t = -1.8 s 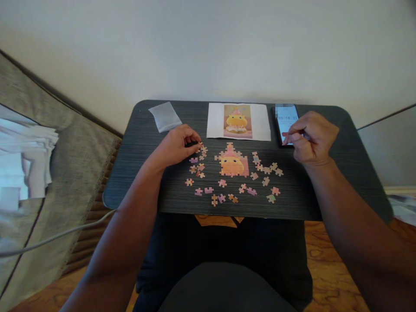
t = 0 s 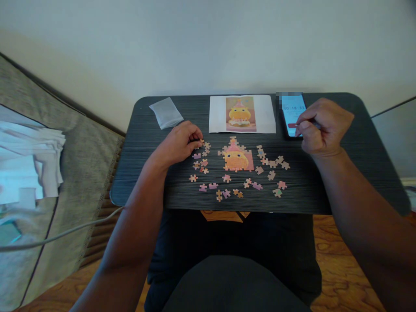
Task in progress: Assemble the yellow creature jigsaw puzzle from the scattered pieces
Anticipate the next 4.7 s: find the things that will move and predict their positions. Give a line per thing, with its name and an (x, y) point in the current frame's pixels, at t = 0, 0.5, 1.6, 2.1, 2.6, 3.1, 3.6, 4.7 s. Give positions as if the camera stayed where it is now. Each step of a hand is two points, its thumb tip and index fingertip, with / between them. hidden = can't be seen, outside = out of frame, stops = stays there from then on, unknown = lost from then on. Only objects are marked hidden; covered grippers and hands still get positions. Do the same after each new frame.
pink and orange jigsaw piece: (202, 142) (204, 140) (249, 183) (249, 183) (249, 184) (250, 184) (251, 181) (245, 173)
left hand: (200, 144)/(201, 142) (207, 142)/(204, 138) (247, 181)/(242, 183) (248, 182)/(245, 180) (247, 183)/(245, 179) (252, 188)/(248, 182) (247, 187)/(247, 186) (239, 174)/(235, 178)
right hand: (301, 126)/(298, 131) (299, 126)/(297, 131) (262, 189)/(259, 182) (252, 188)/(252, 184) (254, 187)/(249, 183) (255, 187)/(250, 184) (255, 187)/(252, 185) (259, 181)/(256, 182)

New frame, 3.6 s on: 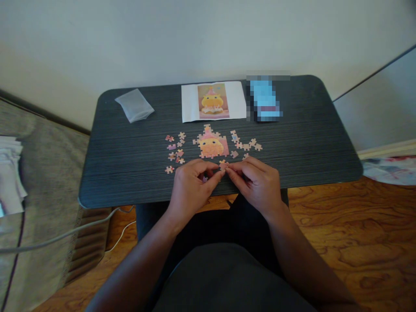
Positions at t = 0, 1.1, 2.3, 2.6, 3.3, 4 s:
left hand: (222, 172)/(222, 171) (215, 160)/(212, 165) (220, 164)/(218, 162) (219, 166)/(221, 173) (223, 163)/(222, 171) (216, 163)/(216, 169)
right hand: (229, 171)/(227, 169) (233, 164)/(231, 166) (229, 165)/(226, 166) (229, 167)/(226, 167) (224, 169)/(227, 166) (224, 160)/(226, 159)

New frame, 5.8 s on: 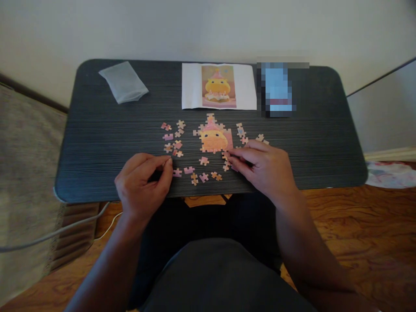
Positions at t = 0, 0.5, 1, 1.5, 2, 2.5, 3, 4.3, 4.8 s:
pink and orange jigsaw piece: (226, 155) (223, 154) (239, 151) stops
peach and yellow jigsaw piece: (178, 133) (178, 133) (178, 133) (178, 133) (178, 133) (178, 133) (175, 133) (180, 141) (186, 139)
left hand: (169, 162)/(172, 161) (169, 163)/(172, 161) (169, 163)/(173, 161) (168, 127)/(172, 127) (184, 128)/(184, 125) (183, 131)/(187, 127) (174, 142)/(180, 138) (179, 146)/(179, 142) (183, 146)/(187, 141)
right hand: (232, 158)/(230, 155) (228, 156)/(227, 154) (242, 162)/(240, 159) (247, 154)/(244, 153) (242, 162)/(238, 157) (244, 163)/(239, 159) (248, 160)/(242, 157) (250, 158)/(246, 157) (250, 158)/(248, 158)

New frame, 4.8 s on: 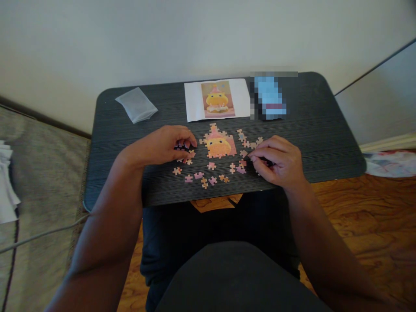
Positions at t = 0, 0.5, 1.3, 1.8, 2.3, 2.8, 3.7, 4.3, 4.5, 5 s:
peach and yellow jigsaw piece: (194, 147) (197, 153) (218, 162) (227, 156) stops
left hand: (192, 154)/(194, 149) (198, 156)/(194, 154) (219, 164)/(217, 160) (218, 158)/(219, 163) (224, 168)/(230, 168) (224, 167)/(226, 167) (226, 163)/(218, 164) stops
right hand: (253, 159)/(251, 159) (248, 160)/(245, 159) (223, 165)/(220, 162) (234, 159)/(233, 155) (235, 161)/(232, 155) (236, 160)/(232, 156) (233, 161)/(233, 158) stops

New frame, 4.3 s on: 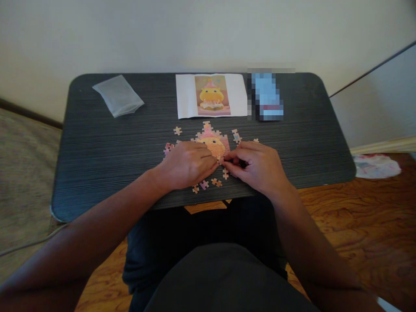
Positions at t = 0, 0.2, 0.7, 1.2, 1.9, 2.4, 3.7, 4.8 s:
left hand: (218, 163)/(210, 165) (218, 163)/(211, 164) (218, 163)/(211, 165) (219, 163)/(213, 165) (218, 163)/(211, 166) (218, 164)/(211, 168) (219, 167)/(217, 171) (221, 170)/(218, 172)

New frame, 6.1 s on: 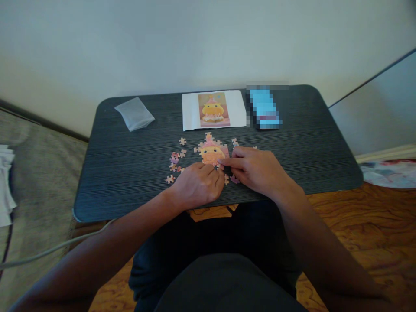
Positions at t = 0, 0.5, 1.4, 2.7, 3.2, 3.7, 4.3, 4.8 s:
peach and yellow jigsaw piece: (220, 166) (220, 167) (212, 169) (203, 151) (198, 153) stops
left hand: (221, 175)/(219, 177) (220, 175)/(220, 175) (211, 175)/(211, 172) (202, 161)/(201, 158) (196, 154)/(198, 154) (196, 153)/(200, 155) stops
right hand: (231, 168)/(222, 164) (231, 166)/(225, 166) (231, 166)/(225, 166) (205, 154)/(207, 155) (228, 153)/(226, 154) (221, 156)/(216, 156) (219, 159)/(214, 156) (216, 160)/(212, 158)

